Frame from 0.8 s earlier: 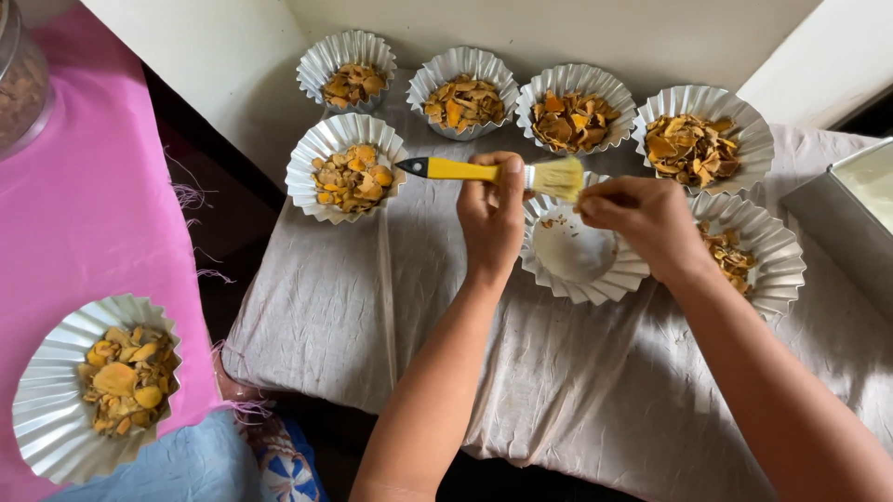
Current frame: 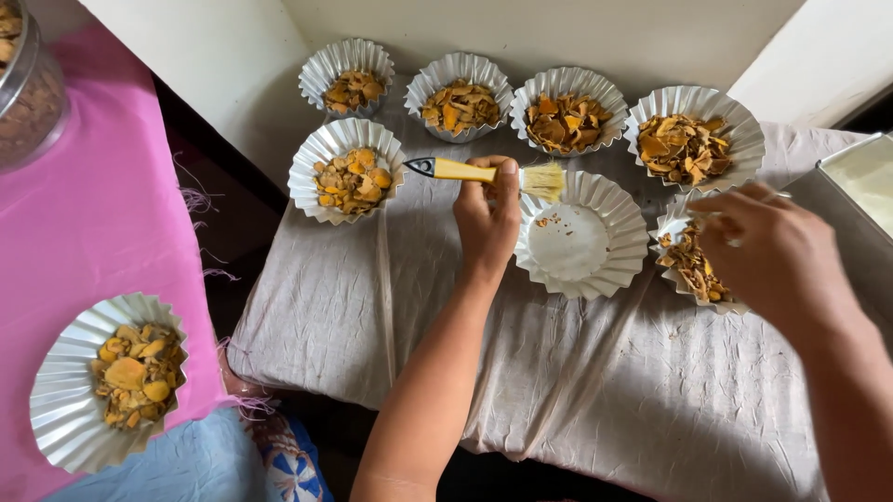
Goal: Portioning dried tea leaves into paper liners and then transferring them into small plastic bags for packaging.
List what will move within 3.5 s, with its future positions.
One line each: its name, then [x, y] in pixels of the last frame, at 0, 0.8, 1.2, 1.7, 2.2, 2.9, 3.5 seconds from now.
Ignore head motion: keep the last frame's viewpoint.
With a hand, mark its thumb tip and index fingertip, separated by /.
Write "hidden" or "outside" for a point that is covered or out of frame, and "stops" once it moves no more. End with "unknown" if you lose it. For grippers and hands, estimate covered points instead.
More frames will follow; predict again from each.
yellow-handled brush: [486, 173] [471, 169] [544, 172] [542, 176] [502, 187] [433, 80] [372, 104]
left hand: [510, 166]/[514, 170] [500, 164]/[506, 167] [534, 173]/[537, 180] [525, 177]/[528, 183] [525, 177]/[529, 179] [400, 121]/[383, 104] [359, 141]/[333, 119]
right hand: [711, 221]/[688, 206] [540, 226]/[536, 220] [583, 194]/[600, 183] [787, 235]/[796, 202] [681, 300]/[677, 266] [651, 330]/[652, 311] [656, 327]/[662, 310]

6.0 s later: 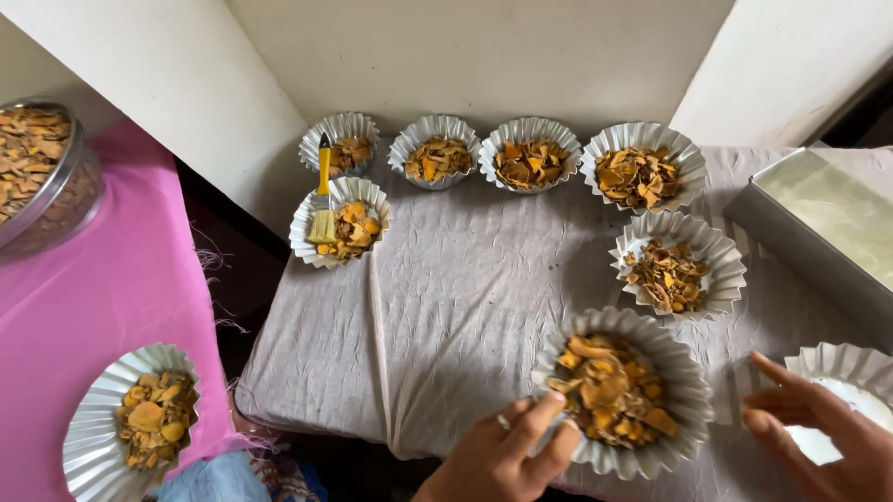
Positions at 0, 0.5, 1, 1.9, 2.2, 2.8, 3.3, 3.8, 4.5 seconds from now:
empty fluted metal tin: [844, 402] [886, 420] hidden hidden hidden hidden hidden hidden outside
small fluted tin of dried pieces: [622, 393] [596, 398] [616, 402] [429, 265] [436, 225] stops
wide fluted tin of dried slices: [133, 423] [133, 423] [133, 423] [133, 423] [133, 423] [91, 433] [132, 408] [552, 270] [541, 240]
fluted tin of dried shreds: [678, 264] [678, 264] [678, 264] [678, 264] [678, 264] [678, 264] [678, 266] [710, 274] [690, 259]
left hand: [566, 438]/[567, 431] [544, 440]/[546, 440] [570, 443]/[565, 439] [434, 317]/[421, 308] [439, 289]/[422, 252] [195, 406]/[149, 377] [204, 417]/[194, 428] [564, 318]/[567, 313] [648, 326]/[664, 290]
right hand: [749, 422]/[758, 355] [847, 455]/[856, 399] [842, 434]/[869, 381] [733, 380]/[740, 347] [720, 364]/[723, 333] [695, 346]/[697, 300] [712, 329]/[709, 311] [747, 339]/[746, 318] outside

